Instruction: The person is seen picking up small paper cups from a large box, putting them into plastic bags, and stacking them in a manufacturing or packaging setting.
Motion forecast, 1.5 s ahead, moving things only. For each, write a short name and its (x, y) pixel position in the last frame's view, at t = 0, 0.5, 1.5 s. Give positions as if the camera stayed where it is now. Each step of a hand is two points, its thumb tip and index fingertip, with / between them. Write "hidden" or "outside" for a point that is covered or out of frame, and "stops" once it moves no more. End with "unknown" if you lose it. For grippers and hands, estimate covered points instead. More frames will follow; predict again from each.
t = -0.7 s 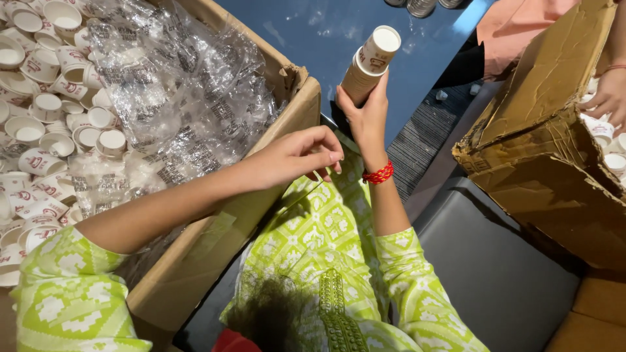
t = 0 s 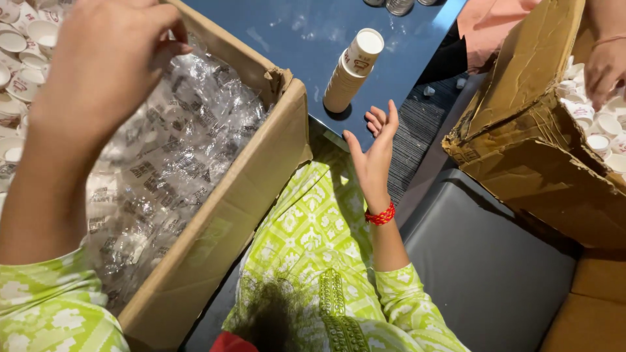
left hand: (186, 58)/(181, 40) (162, 81)/(182, 30) (119, 110)/(115, 114)
right hand: (344, 131)/(392, 101) (326, 101)/(401, 66) (376, 156)/(406, 137)

